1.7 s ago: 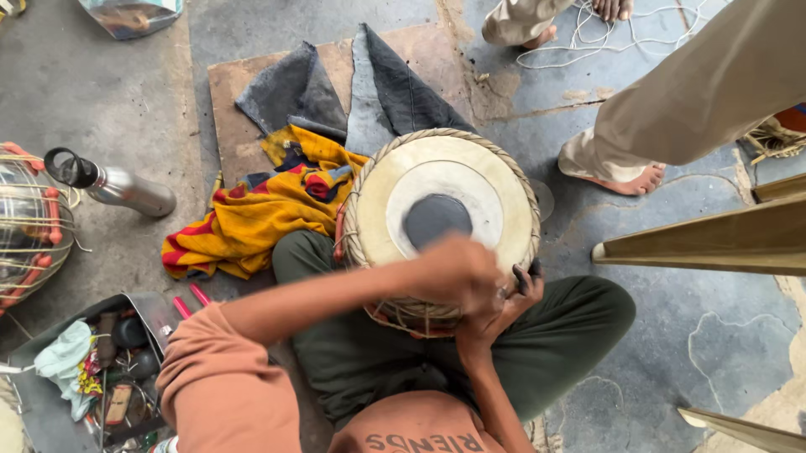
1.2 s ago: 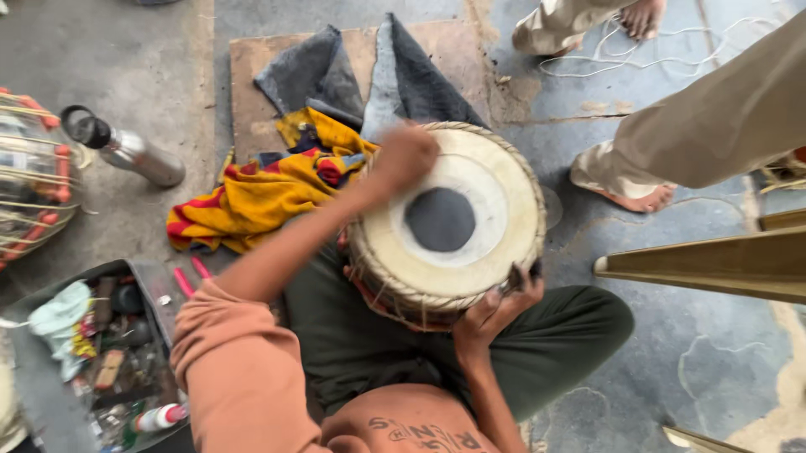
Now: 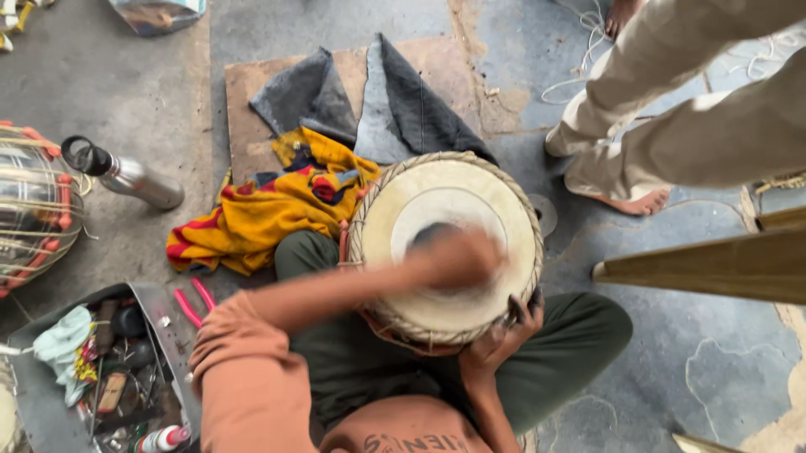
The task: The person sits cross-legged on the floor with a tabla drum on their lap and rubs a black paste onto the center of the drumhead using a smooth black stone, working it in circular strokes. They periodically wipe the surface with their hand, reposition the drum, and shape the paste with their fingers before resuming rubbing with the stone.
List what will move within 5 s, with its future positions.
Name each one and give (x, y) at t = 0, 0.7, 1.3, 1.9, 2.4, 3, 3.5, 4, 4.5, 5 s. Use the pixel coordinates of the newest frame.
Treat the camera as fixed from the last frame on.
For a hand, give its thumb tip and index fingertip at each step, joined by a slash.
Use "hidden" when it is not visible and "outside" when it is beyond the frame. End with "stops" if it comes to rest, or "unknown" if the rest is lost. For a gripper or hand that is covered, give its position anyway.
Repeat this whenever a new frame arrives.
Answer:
smooth black stone: hidden hidden hidden (460, 312) (459, 304) (458, 296) (455, 260) hidden hidden hidden
left hand: (485, 256)/(496, 252) (470, 181)/(469, 176) (534, 337)/(523, 337) (469, 297)/(453, 308) (399, 279)/(404, 245) (400, 315)/(377, 280) (401, 314)/(379, 278) (400, 315)/(377, 279) (351, 306)/(339, 283) (448, 336)/(384, 256)
right hand: (503, 313)/(521, 288) (513, 311)/(519, 282) (529, 293)/(536, 272) (531, 295)/(532, 266) (450, 267)/(464, 243) (455, 258)/(457, 233) (440, 254)/(452, 223) (439, 227)/(449, 215) (463, 202)/(475, 198) (483, 186)/(490, 180)

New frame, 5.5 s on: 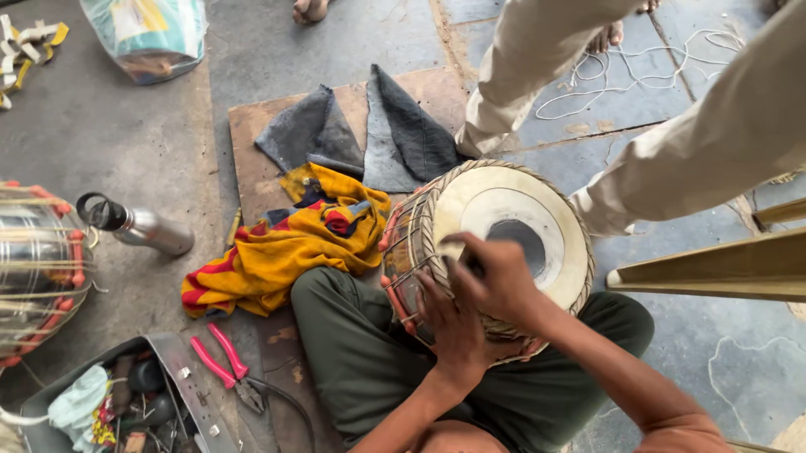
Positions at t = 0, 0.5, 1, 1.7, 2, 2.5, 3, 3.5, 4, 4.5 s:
tabla drum with cream head and black center: (489, 257) (490, 258) (483, 258) (485, 255) (482, 255) (474, 273) (475, 262) (491, 257) (480, 269) (479, 270)
smooth black stone: (472, 262) hidden hidden hidden hidden (575, 212) (545, 266) (537, 250) (529, 235) (485, 419)
left hand: (523, 351)/(444, 279) (522, 351)/(445, 286) (511, 359)/(430, 298) (509, 353)/(437, 296) (507, 352)/(425, 291) (469, 378)/(409, 306) (473, 373)/(424, 302) (504, 365)/(449, 300) (464, 372)/(421, 304) (455, 209)/(439, 171)
right hand: (488, 223)/(486, 211) (498, 221)/(515, 220) (481, 196)/(497, 193) (489, 171)/(502, 166) (474, 179)/(485, 172) (587, 165)/(583, 164) (548, 233)/(540, 217) (486, 221)/(490, 208) (527, 229)/(521, 231) (491, 413)/(487, 403)

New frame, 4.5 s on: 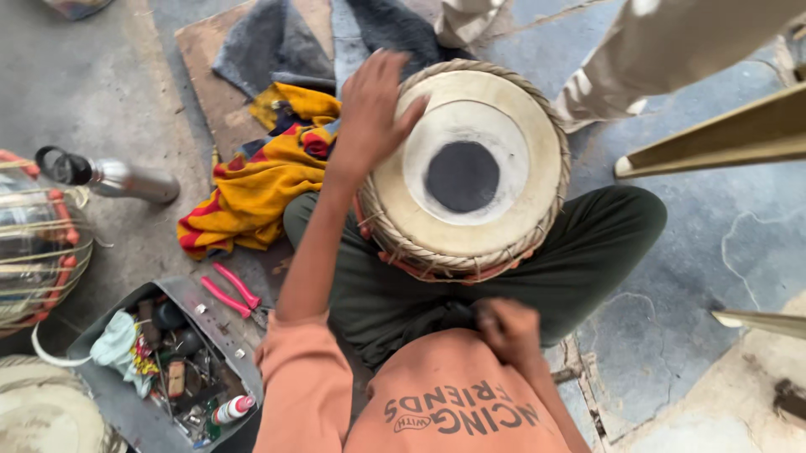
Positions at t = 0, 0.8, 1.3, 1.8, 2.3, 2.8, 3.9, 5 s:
tabla drum with cream head and black center: (462, 170) (465, 185) (465, 187) (467, 188) (464, 185) (463, 188) (467, 182) (470, 178)
left hand: (429, 104)/(405, 62) (464, 138)/(422, 94) (468, 153)/(423, 95) (466, 168)/(422, 91) (468, 183)/(422, 88) (474, 182)/(424, 84) (509, 160)/(514, 78) (464, 303)/(456, 296)
right hand: (490, 308)/(486, 300) (471, 308)/(501, 258) (468, 313)/(491, 261) (492, 327)/(507, 262) (458, 271)/(471, 214) (502, 274)/(521, 233) (563, 184)/(574, 139) (572, 182)/(575, 140)

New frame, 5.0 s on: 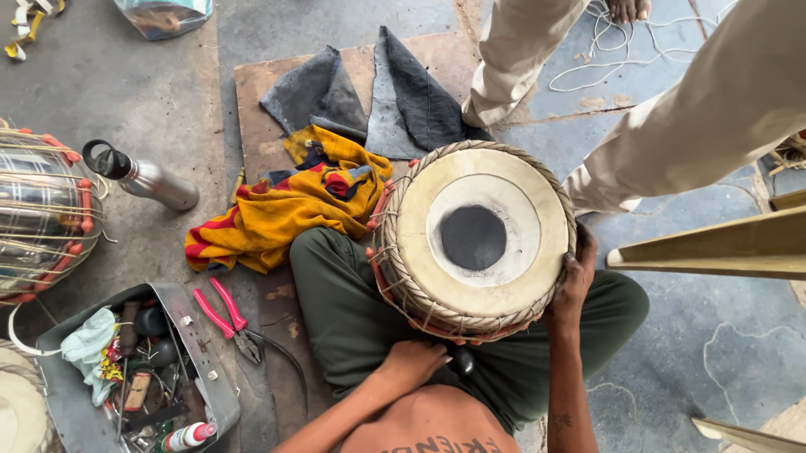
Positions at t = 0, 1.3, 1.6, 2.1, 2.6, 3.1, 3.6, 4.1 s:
smooth black stone: (461, 362) (470, 373) (483, 399) (501, 227) (485, 219) (451, 247) hidden hidden
left hand: (449, 362)/(441, 354) (467, 384)/(474, 356) (487, 411)/(497, 401) (437, 211)/(499, 172) (455, 184)/(483, 188) (449, 230)/(444, 225) (462, 184)/(445, 186) (497, 233)/(499, 223)

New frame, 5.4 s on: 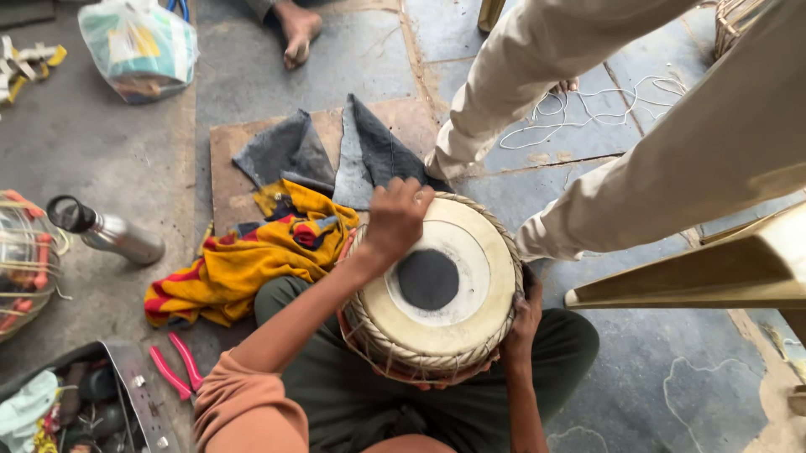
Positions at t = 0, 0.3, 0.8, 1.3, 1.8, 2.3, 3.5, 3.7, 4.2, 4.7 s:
tabla drum with cream head and black center: (431, 287) (430, 287) (422, 285) (418, 280) (419, 280) (416, 276) (424, 281) (418, 270) (428, 287) (436, 292)
left hand: (433, 230)/(435, 227) (432, 226)/(429, 227) (419, 234)/(424, 230) (419, 222)/(418, 221) (413, 223)/(413, 224) (434, 245)/(433, 248) (424, 211)/(426, 207) (427, 225)/(428, 223) (432, 225)/(429, 222) (421, 226)/(421, 227)
right hand: (518, 297)/(521, 265) (517, 296)/(521, 266) (508, 294)/(514, 267) (506, 292)/(514, 262) (503, 288)/(512, 261) (503, 285)/(511, 259) (509, 290)/(515, 262) (504, 277)/(511, 250) (517, 296)/(522, 267) (522, 309)/(529, 279)

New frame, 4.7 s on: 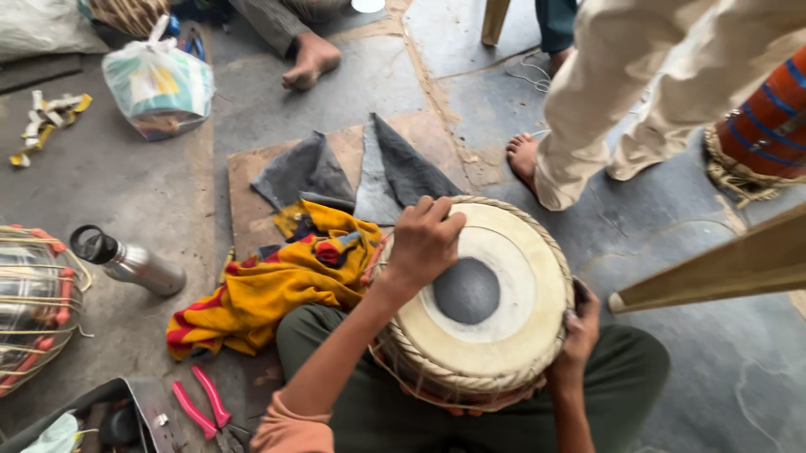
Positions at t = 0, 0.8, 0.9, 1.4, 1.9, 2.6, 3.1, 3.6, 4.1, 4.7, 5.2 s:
smooth black stone: hidden hidden hidden hidden (444, 306) (447, 281) (443, 256) (473, 242) hidden hidden hidden
left hand: (454, 230)/(454, 230) (463, 226)/(462, 217) (464, 227)/(461, 220) (455, 261)/(463, 245) (422, 265)/(400, 234) (417, 273)/(400, 240) (416, 250)/(388, 222) (430, 269)/(396, 219) (414, 263)/(378, 222) (417, 341)/(403, 308) (446, 356)/(430, 324)
right hand: (570, 312)/(573, 280) (569, 325)/(574, 293) (568, 328)/(573, 295) (561, 311)/(585, 280) (433, 261)/(420, 231) (446, 254)/(434, 239) (427, 257)/(428, 235) (448, 272)/(457, 264) (440, 281)/(444, 269) (445, 274)/(451, 267) (467, 252)/(476, 254)

